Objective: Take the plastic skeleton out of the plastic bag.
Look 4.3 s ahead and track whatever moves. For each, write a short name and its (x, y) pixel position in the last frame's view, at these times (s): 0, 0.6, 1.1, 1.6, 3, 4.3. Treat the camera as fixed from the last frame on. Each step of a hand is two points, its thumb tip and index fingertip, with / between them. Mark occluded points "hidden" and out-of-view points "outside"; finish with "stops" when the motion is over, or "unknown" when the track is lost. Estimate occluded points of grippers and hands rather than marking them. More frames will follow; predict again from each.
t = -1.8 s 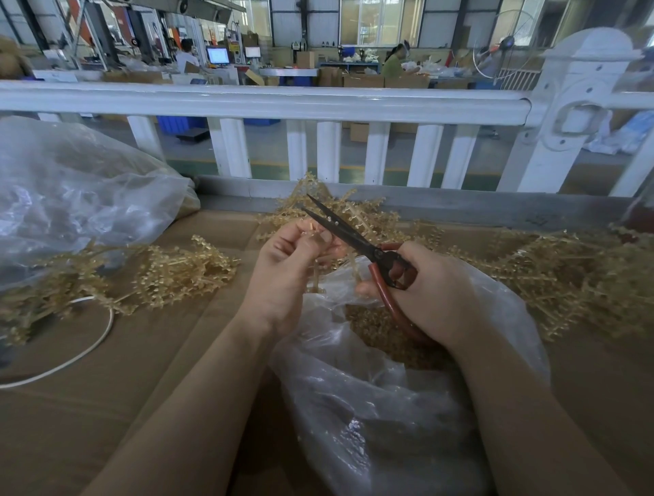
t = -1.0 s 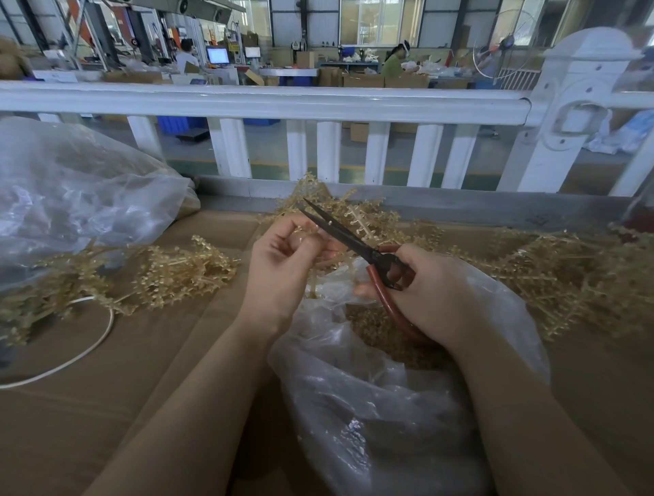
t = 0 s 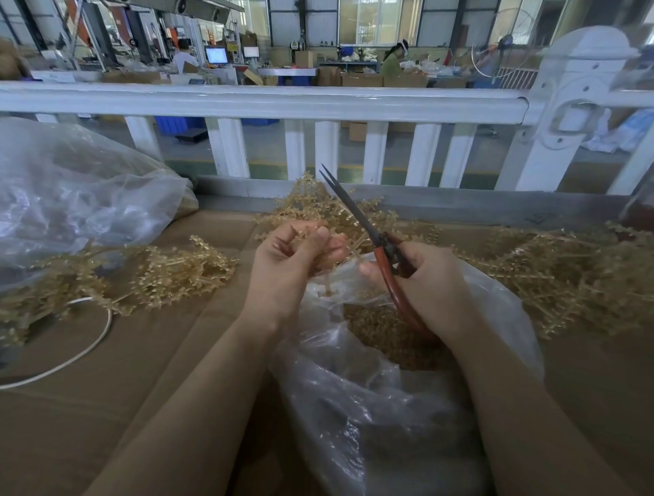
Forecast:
red-handled scissors: (381, 243) (398, 230) (379, 246) (374, 259) stops
golden plastic branch skeleton: (334, 251) (359, 250) (315, 224) (300, 221) (307, 226) (324, 231)
left hand: (325, 230)/(327, 229) (358, 273)/(365, 276) (330, 244)/(331, 240) (330, 245)/(331, 239) (322, 244)/(331, 246) (321, 235)/(318, 239)
right hand: (354, 265)/(364, 253) (376, 250)/(387, 260) (356, 267)/(375, 261) (347, 282)/(376, 266) (364, 285)/(385, 277) (371, 281)/(384, 267)

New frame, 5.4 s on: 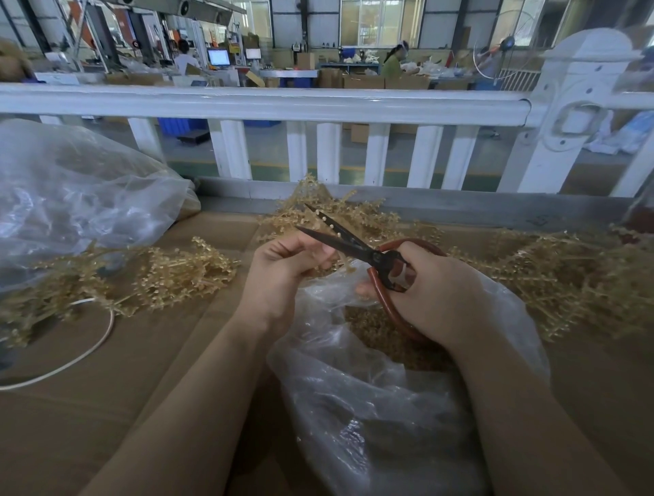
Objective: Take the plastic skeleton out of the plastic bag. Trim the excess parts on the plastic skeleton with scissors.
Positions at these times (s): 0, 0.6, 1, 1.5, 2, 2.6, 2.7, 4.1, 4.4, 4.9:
red-handled scissors: (378, 260) (378, 259) (378, 259) (377, 261) (379, 258) (378, 257) (378, 258) (385, 249) (378, 249) (387, 231)
golden plastic branch skeleton: (329, 235) (334, 237) (335, 237) (332, 236) (334, 237) (337, 238) (337, 238) (341, 243) (355, 252) (363, 258)
left hand: (334, 251)/(335, 250) (334, 253)/(334, 248) (343, 252)/(334, 251) (326, 239)/(334, 247) (329, 237)/(331, 243) (331, 243)/(336, 245) (331, 242)/(336, 245) (325, 241)/(329, 239) (339, 249)/(338, 246) (351, 268)/(348, 259)
right hand: (361, 280)/(379, 265) (362, 282)/(384, 279) (370, 278)/(382, 270) (362, 284)/(381, 273) (368, 278)/(378, 269) (370, 277)/(382, 275) (369, 277)/(388, 281) (368, 272)/(386, 278) (357, 272)/(366, 272) (364, 268)/(371, 258)

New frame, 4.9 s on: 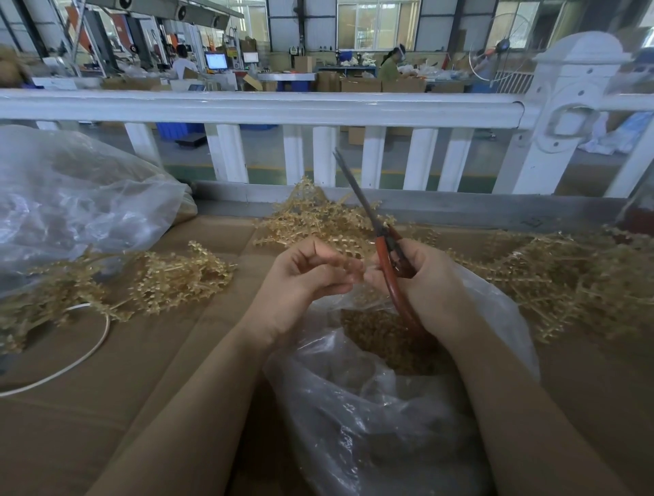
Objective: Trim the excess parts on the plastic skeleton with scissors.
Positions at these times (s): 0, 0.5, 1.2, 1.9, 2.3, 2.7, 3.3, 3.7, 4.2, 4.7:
red-handled scissors: (381, 233) (380, 230) (390, 231) (383, 241) (372, 262) (368, 264) stops
golden plastic branch skeleton: (358, 261) (358, 264) (345, 258) (328, 258) (304, 250) (301, 249) stops
left hand: (346, 271)/(342, 262) (357, 283)/(365, 272) (344, 246)/(343, 254) (339, 245)/(339, 269) (321, 236)/(324, 253) (317, 239)/(307, 262) (314, 240)/(308, 260) (314, 240)/(308, 262) (324, 248)/(323, 264) (308, 239)/(313, 247)
right hand: (359, 271)/(366, 261) (363, 277)/(369, 261) (365, 253)/(372, 267) (360, 267)/(372, 266) (349, 288)/(380, 285) (348, 292)/(372, 281) (353, 292)/(374, 289) (350, 294)/(377, 289) (351, 293)/(376, 287) (355, 291)/(384, 293)

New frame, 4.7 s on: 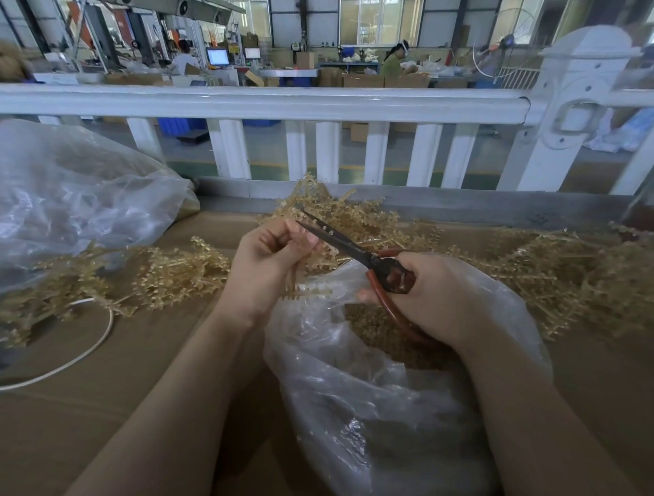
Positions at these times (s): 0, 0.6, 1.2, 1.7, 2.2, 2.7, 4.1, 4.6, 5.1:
red-handled scissors: (374, 264) (372, 264) (371, 262) (375, 258) (379, 245) (377, 245) (374, 258) stops
golden plastic branch skeleton: (304, 250) (307, 252) (311, 253) (312, 252) (340, 263) (337, 262) (327, 253) stops
left hand: (312, 235)/(317, 242) (320, 247)/(330, 243) (324, 253)/(332, 254) (317, 239)/(323, 246) (353, 261)/(355, 265) (334, 242)/(340, 250) (314, 232)/(330, 243) stops
right hand: (359, 287)/(388, 289) (361, 288)/(382, 287) (358, 288)/(378, 286) (364, 282)/(385, 288) (363, 269)/(365, 264) (364, 274)/(374, 279) (353, 285)/(378, 276) (354, 288)/(382, 281) (354, 286)/(378, 276)

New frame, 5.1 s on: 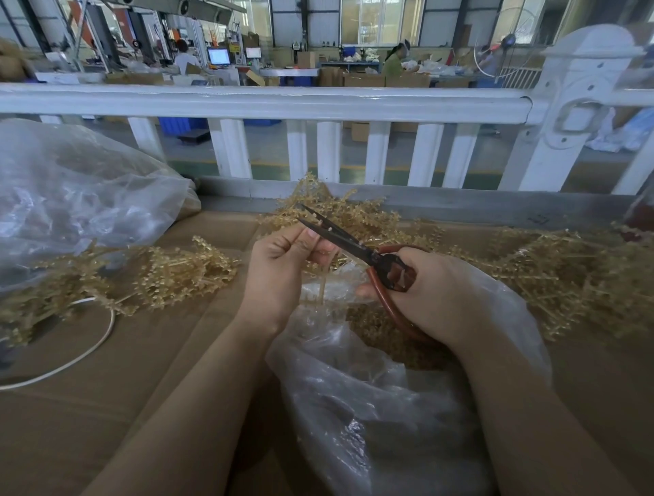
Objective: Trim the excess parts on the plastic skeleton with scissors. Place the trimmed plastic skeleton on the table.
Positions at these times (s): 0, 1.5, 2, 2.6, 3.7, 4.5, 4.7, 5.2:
red-handled scissors: (375, 261) (374, 260) (374, 260) (374, 258) (409, 226) (416, 219) (414, 220) (385, 237)
golden plastic branch skeleton: (326, 254) (330, 258) (331, 258) (331, 259) (369, 262) (362, 248) (362, 248) (319, 218)
left hand: (310, 230)/(333, 239) (321, 237)/(338, 245) (322, 235)/(340, 248) (329, 240)/(343, 250) (343, 241)/(331, 230) (372, 280)/(352, 269) (370, 286)/(363, 268) (329, 240)/(319, 233)
right hand: (355, 286)/(379, 276) (354, 287)/(374, 274) (352, 286)/(379, 284) (357, 283)/(378, 280) (377, 258)/(384, 257) (380, 255)/(390, 251) (379, 256)/(387, 252) (357, 268)/(369, 252)

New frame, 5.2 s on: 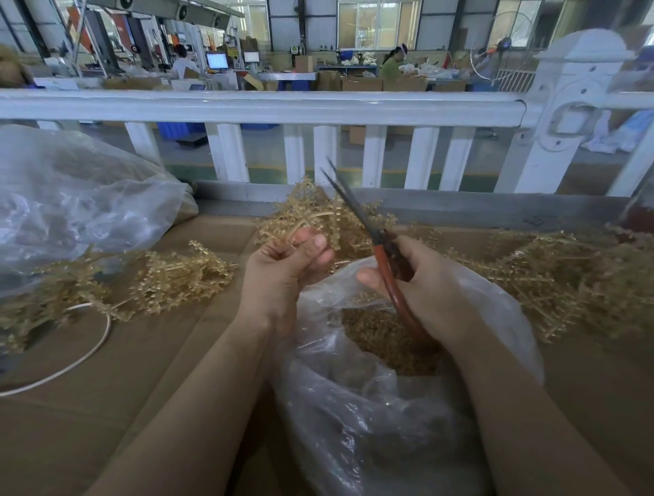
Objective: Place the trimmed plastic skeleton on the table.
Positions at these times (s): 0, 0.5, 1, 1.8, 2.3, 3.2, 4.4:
red-handled scissors: (379, 240) (368, 262) stops
left hand: (324, 243)/(315, 236) (320, 244)/(315, 232) (322, 244)/(322, 234) (328, 250)/(326, 234) (319, 243)/(324, 235) (325, 243)/(328, 242) (319, 245)/(323, 237)
right hand: (352, 271)/(364, 255) (340, 291)/(369, 273) (348, 290)/(373, 275) (344, 289)/(372, 270) (348, 286)/(371, 273) (348, 288)/(374, 275) (348, 288)/(379, 274)

